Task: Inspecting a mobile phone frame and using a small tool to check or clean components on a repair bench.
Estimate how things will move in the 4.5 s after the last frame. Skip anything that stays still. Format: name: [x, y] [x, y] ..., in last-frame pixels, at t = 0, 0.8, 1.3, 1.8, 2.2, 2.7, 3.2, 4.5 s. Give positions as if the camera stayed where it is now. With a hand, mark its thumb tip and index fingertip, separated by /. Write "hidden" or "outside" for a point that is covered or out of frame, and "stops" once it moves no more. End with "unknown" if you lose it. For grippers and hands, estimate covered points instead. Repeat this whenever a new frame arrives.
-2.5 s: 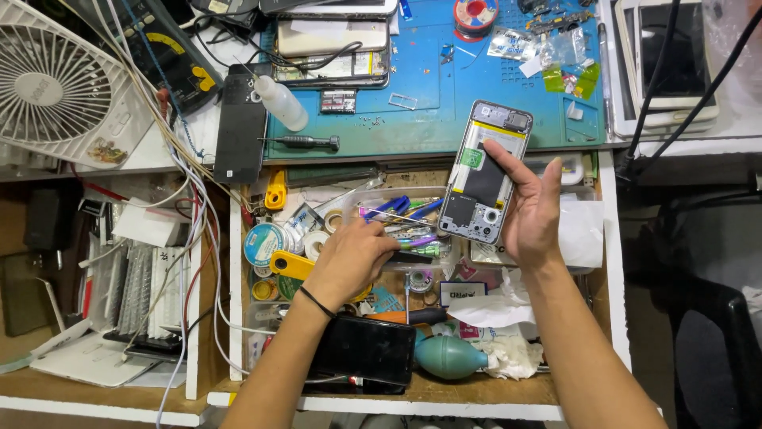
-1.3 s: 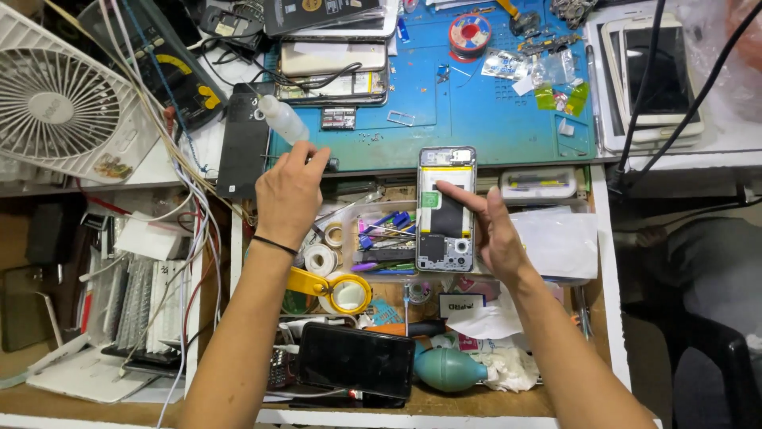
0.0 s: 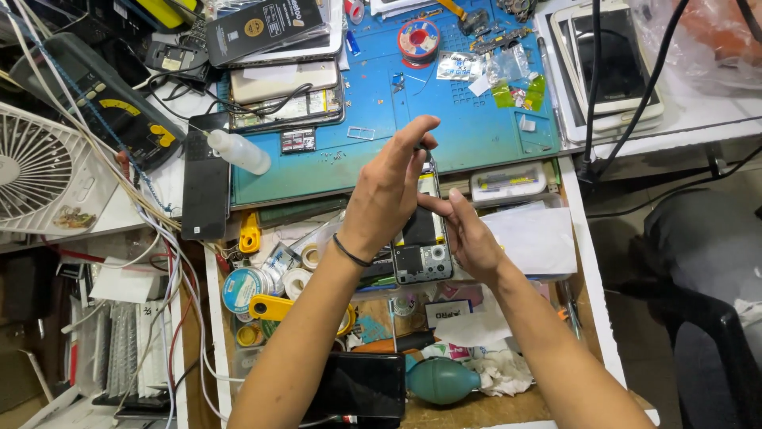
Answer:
left hand: [417, 155]/[432, 118] [421, 155]/[439, 122] [431, 158]/[446, 124] [459, 131]/[424, 127] [447, 166]/[456, 143] [459, 146]/[439, 126] [473, 154]/[441, 134] [433, 151]/[448, 131]

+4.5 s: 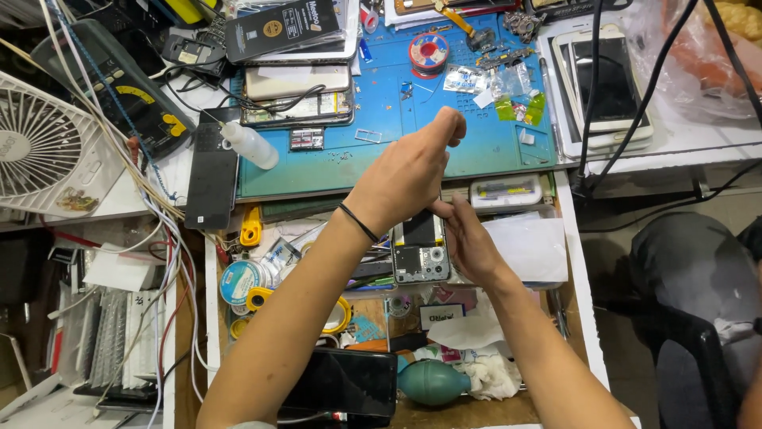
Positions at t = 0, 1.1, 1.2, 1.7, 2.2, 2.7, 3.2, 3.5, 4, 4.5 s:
smartphone with back cover removed: [420, 229] [444, 201] [456, 193] [448, 195] [453, 195] [421, 217] [462, 204] [465, 206] [438, 219] [406, 236]
metal tweezers: hidden hidden hidden hidden [337, 241] [275, 196] [265, 200] [259, 203] [242, 212] [343, 210]
left hand: [439, 155]/[454, 136] [366, 220]/[352, 180] [366, 258]/[389, 221] [371, 244]/[376, 243] [326, 261]/[320, 253] [288, 183]/[296, 181] [276, 190]/[282, 178] [267, 196]/[277, 186] [268, 195]/[286, 214] [386, 226]/[355, 234]
right hand: [452, 196]/[406, 194] [494, 183]/[445, 173] [507, 184]/[461, 161] [497, 186]/[452, 165] [508, 185]/[462, 161] [469, 195]/[422, 185] [499, 189]/[454, 169] [496, 188]/[454, 174] [490, 191]/[433, 186] [482, 219]/[447, 173]

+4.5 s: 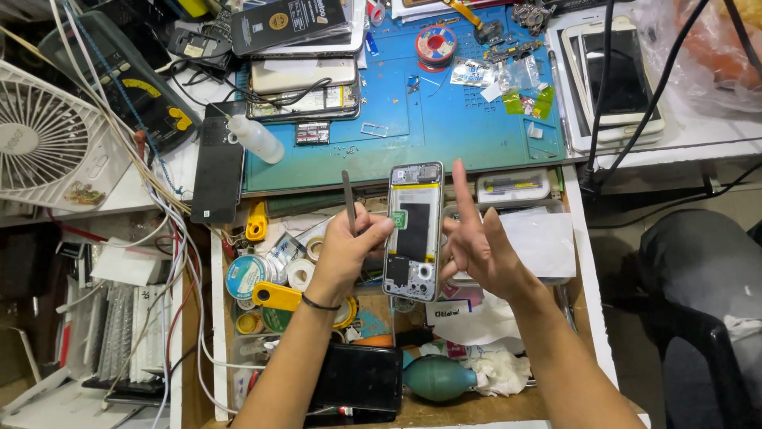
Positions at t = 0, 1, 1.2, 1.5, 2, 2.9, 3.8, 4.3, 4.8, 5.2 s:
smartphone with back cover removed: [413, 231] [413, 225] [416, 213] [419, 214] stops
metal tweezers: [350, 205] [343, 203] [350, 188] [301, 169] [410, 156] [396, 191] [401, 156] [407, 148] [410, 148] [415, 145]
left hand: [392, 220]/[362, 229] [390, 211]/[355, 223] [394, 201]/[360, 215] [313, 170]/[337, 170] [429, 157]/[435, 147] [419, 197]/[414, 185] [421, 163]/[416, 154] [420, 159]/[421, 149] [425, 159]/[424, 148] [426, 157]/[427, 147]
right hand: [491, 213]/[454, 168] [489, 199]/[435, 165] [471, 189]/[415, 182] [463, 192]/[423, 183] [467, 197]/[432, 185] [457, 210]/[431, 200] [456, 206]/[433, 190] [454, 201]/[428, 185] [457, 204]/[433, 185] [458, 208]/[433, 191]

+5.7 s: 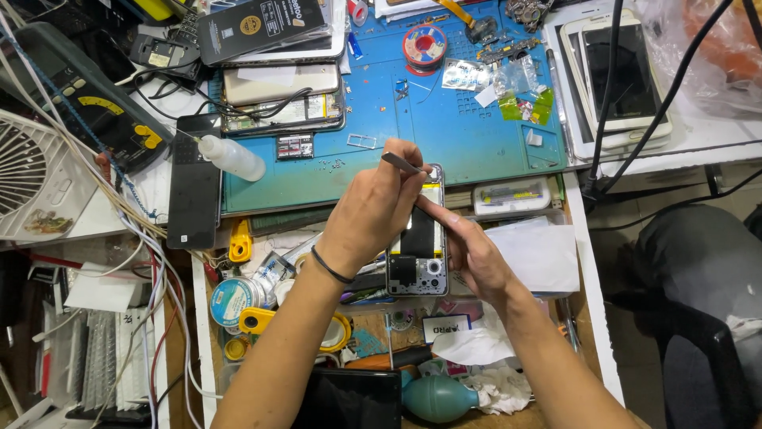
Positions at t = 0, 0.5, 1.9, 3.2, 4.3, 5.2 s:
metal tweezers: [405, 164] [401, 172] [384, 140] [410, 167] [416, 165] [311, 212]
left hand: [419, 176]/[419, 169] [419, 179]/[416, 172] [406, 155]/[399, 141] [419, 181]/[418, 172] [421, 177]/[422, 171] [361, 206]/[344, 193]

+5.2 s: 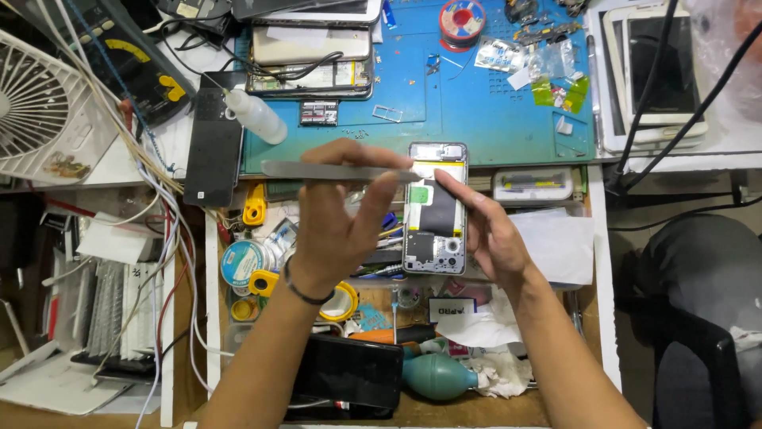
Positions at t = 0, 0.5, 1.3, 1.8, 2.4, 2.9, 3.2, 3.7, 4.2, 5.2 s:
smartphone with back cover removed: [436, 209] [484, 182] [402, 195] [460, 199] [491, 227] [495, 222] [510, 209] [467, 190] [489, 200] [533, 179]
metal tweezers: [343, 173] [387, 247] stops
left hand: [395, 171]/[378, 157] [373, 236]/[372, 219] [390, 202]/[377, 189] [488, 270]/[465, 218] [472, 317]/[466, 281] [441, 294]/[446, 251] [429, 249]/[395, 201] [439, 237]/[443, 205] [450, 242]/[455, 213] [381, 262]/[387, 257]
right hand: [480, 200]/[451, 178] [536, 193]/[503, 145] [538, 201]/[456, 165] [490, 213]/[463, 189] [509, 206]/[473, 164] [537, 220]/[476, 172] [486, 226]/[472, 164] [463, 228]/[471, 163] [481, 206]/[506, 164] [535, 188]/[549, 152]

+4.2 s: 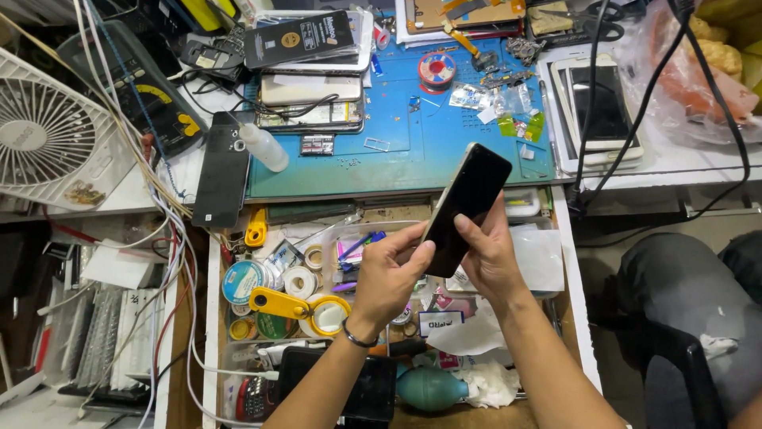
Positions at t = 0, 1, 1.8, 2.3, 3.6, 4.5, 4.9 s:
smartphone with back cover removed: [466, 210] [502, 192] [494, 198] [451, 217] [438, 236] stops
black-handled flat pry tool: hidden [386, 274] [256, 239] [328, 181] [362, 216] [382, 222] [389, 231]
left hand: [434, 245]/[437, 221] [374, 275]/[380, 270] [246, 236]/[244, 224] [326, 184]/[326, 157] [388, 194]/[377, 170] [406, 202]/[402, 181] [411, 205]/[410, 185]
right hand: [460, 216]/[479, 180] [504, 199]/[514, 170] [502, 202]/[519, 159] [448, 215]/[474, 168] [436, 232]/[458, 174] [430, 237]/[463, 173] [431, 236]/[474, 173]

